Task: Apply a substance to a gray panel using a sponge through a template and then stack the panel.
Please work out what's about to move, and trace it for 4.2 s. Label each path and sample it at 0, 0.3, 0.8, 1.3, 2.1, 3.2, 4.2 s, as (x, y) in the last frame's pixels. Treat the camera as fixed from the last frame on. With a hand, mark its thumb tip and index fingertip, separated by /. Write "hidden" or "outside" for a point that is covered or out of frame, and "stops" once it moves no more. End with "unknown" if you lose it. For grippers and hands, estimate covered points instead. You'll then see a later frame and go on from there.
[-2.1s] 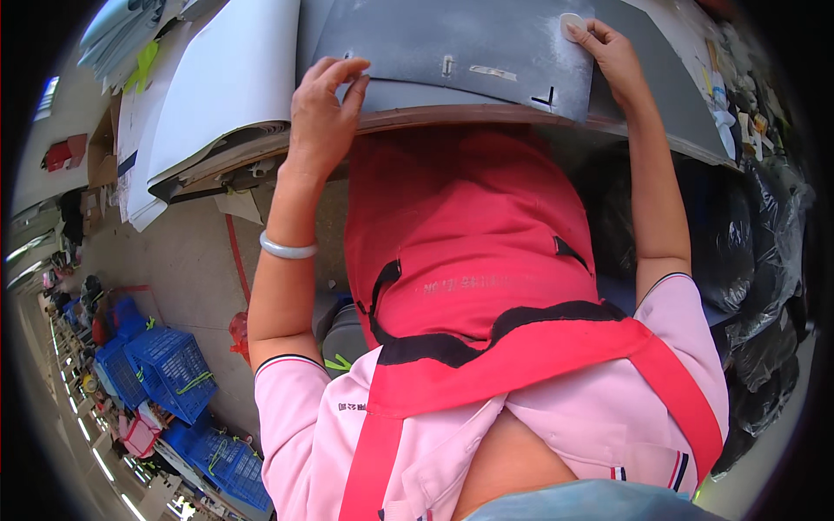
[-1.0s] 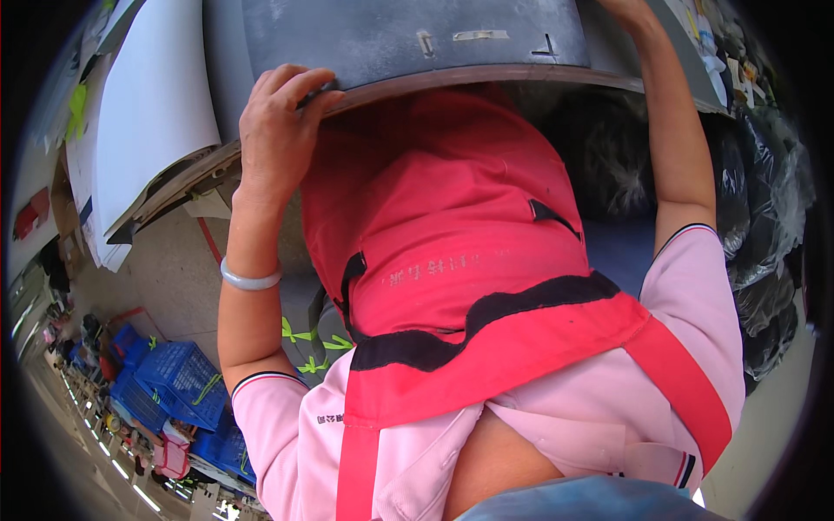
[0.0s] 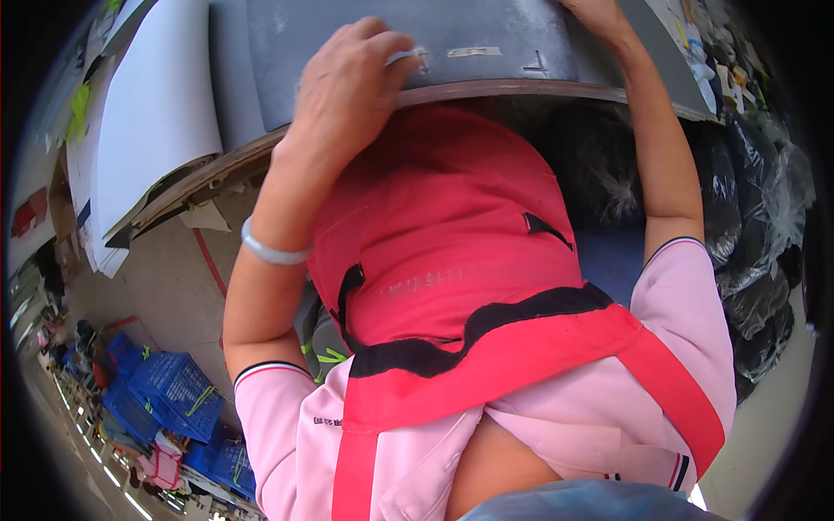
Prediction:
gray template with corner slots: (424, 20) (356, 29) (404, 14) (401, 19) (406, 20) (387, 23) (367, 16)
small white chalk-like pad: hidden hidden (539, 58) (553, 57) outside outside outside
left hand: (411, 58)/(400, 45) (463, 20)/(453, 15) (455, 16)/outside (454, 15)/outside (453, 24)/(455, 0) (464, 25)/(460, 1) (471, 20)/outside
right hand: outside outside (542, 61)/(542, 55) (550, 54)/(556, 53) outside outside outside

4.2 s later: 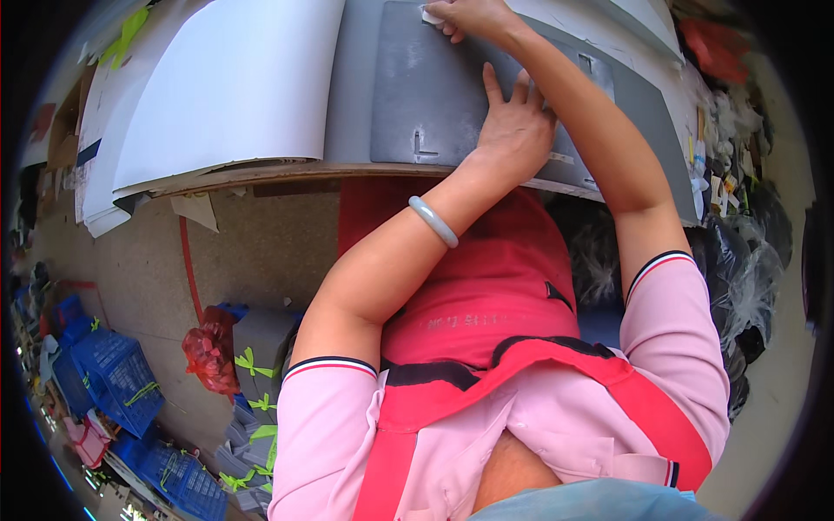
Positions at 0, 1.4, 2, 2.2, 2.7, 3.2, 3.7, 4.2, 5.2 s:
gray template with corner slots: (476, 85) (466, 98) (481, 96) (502, 97) (506, 86) (501, 85) (502, 93) (495, 94) (467, 89)
small white chalk-like pad: (431, 14) (482, 98) (587, 95) (609, 97) hidden hidden hidden hidden hidden
gray sheet with white backing: (639, 117) (639, 117) (639, 117) (639, 117) (639, 117) (639, 117) (521, 144) (519, 145) (507, 140)
left hand: (552, 121)/(553, 95) (540, 113)/(543, 76) (544, 112)/(546, 88) (547, 118)/(546, 98) (558, 174)/(574, 155) (488, 164)/(490, 152) (484, 154)/(489, 143) (483, 156)/(485, 148) (469, 143)/(472, 135)
right hand: (436, 7)/(436, 10) (489, 107)/(495, 102) (534, 85)/(531, 84) (604, 97)/(604, 102) (612, 77)/(605, 77) (614, 74)/(608, 72) (621, 76)/(612, 76) (617, 76)/(607, 75) (612, 75)/(603, 76)

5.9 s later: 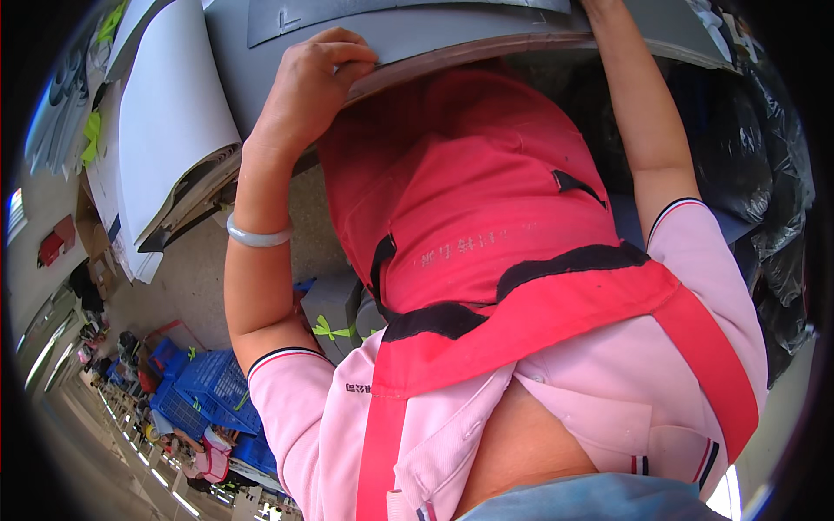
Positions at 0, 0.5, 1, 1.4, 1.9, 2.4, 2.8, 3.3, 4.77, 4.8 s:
gray template with corner slots: (371, 5) (366, 6) (366, 7) (347, 10) (347, 7) outside outside outside (409, 8) (410, 9)
gray sheet with white backing: (437, 29) (432, 28) (432, 30) (426, 29) (428, 30) (404, 14) (295, 64) (165, 114) (173, 107) (173, 107)
left hand: (364, 67)/(366, 59) (364, 61)/(363, 52) (369, 63)/(366, 54) (374, 65)/(368, 59) (369, 66)/(376, 56) (552, 16)/(571, 4) outside (74, 233)/(73, 234) (338, 87)/(324, 72) (338, 87)/(325, 73)

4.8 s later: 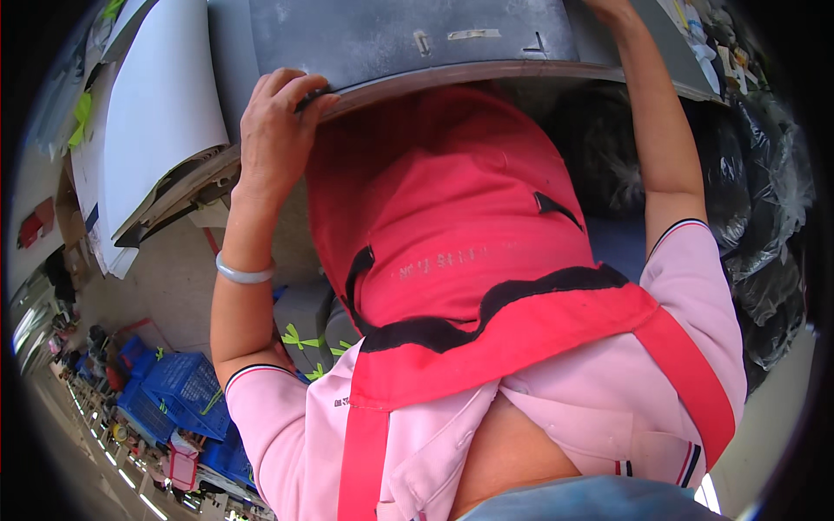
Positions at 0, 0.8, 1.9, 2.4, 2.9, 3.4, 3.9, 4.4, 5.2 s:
gray template with corner slots: (410, 23) (406, 11) (393, 10) (395, 13) (397, 16) (402, 7) (401, 6) (401, 11) (389, 6)
small white chalk-like pad: hidden hidden hidden (531, 42) (554, 43) outside outside outside outside
left hand: (330, 96)/(319, 80) (326, 97)/(316, 92) (447, 4)/(438, 1) outside (444, 1)/outside (443, 7)/outside (444, 8)/outside (448, 6)/outside (463, 7)/outside
right hand: outside outside outside (537, 45)/(538, 37) (545, 31)/(550, 31) outside outside outside outside

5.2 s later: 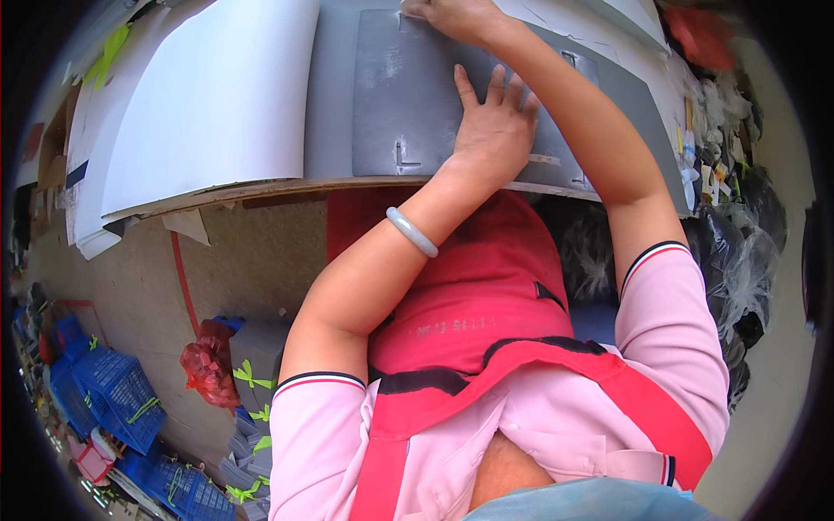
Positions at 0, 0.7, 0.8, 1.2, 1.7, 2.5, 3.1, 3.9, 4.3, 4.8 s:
gray template with corner slots: (469, 94) (469, 93) (468, 97) (461, 104) (463, 109) (483, 103) (498, 102) (521, 113) (572, 85) (409, 77)
small white chalk-like pad: (408, 10) (418, 119) (415, 134) (404, 138) (409, 137) (597, 80) (608, 93) (623, 113) (673, 128) (597, 65)
gray sheet with white backing: (632, 117) (632, 117) (632, 117) (632, 117) (632, 117) (632, 117) (493, 143) (458, 165) (365, 105) hidden
left hand: (531, 121)/(531, 90) (532, 116)/(531, 90) (533, 119)/(538, 87) (536, 121)/(534, 85) (530, 122)/(525, 88) (555, 159)/(572, 141) (467, 163)/(472, 150) (502, 118)/(510, 110) (404, 5)/outside (491, 87)/(510, 86)
right hand: (409, 3)/(413, 3) (414, 103)/(419, 103) (410, 120)/(416, 120) (426, 104)/(437, 86) (435, 135)/(440, 117) (600, 86)/(590, 84) (596, 78)/(587, 73) (624, 119)/(613, 108) (676, 134)/(651, 107) (611, 76)/(584, 62)

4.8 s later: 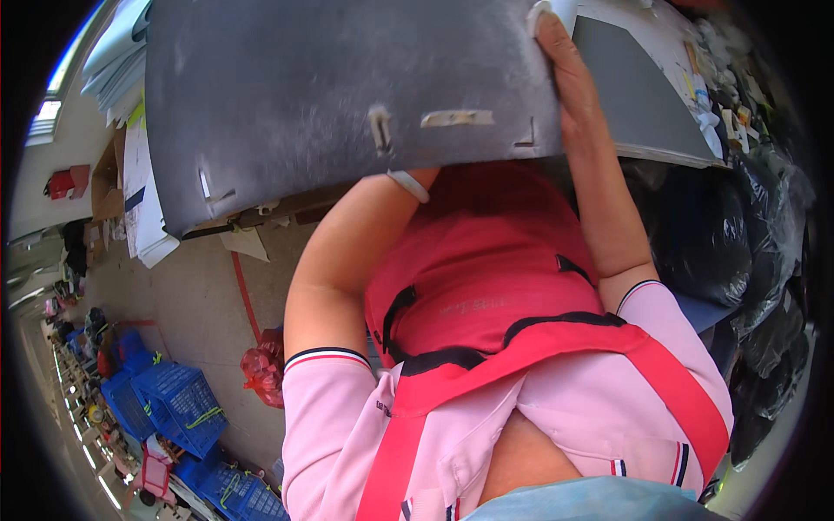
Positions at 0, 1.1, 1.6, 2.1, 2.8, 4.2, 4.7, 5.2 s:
gray template with corner slots: (352, 72) (456, 76) (460, 92) (464, 94) (452, 90) (472, 98) (476, 86) (455, 99)
small white chalk-like pad: (538, 16) (589, 65) (619, 88) (571, 150) hidden hidden hidden (590, 82)
left hand: (462, 68)/(480, 62) (160, 215)/(155, 223) (328, 135)/(330, 122) (385, 151)/(378, 126) (396, 146)/(390, 127) (403, 147)/(405, 137) (403, 146)/(405, 135) (508, 94)/(500, 91)
right hand: (553, 20)/(528, 18) (588, 66)/(575, 62) (615, 81)/(611, 82) (570, 145)/(568, 152) (567, 60)/(570, 72) (582, 82)/(590, 95) (580, 83)/(588, 95) (585, 82)/(588, 88)

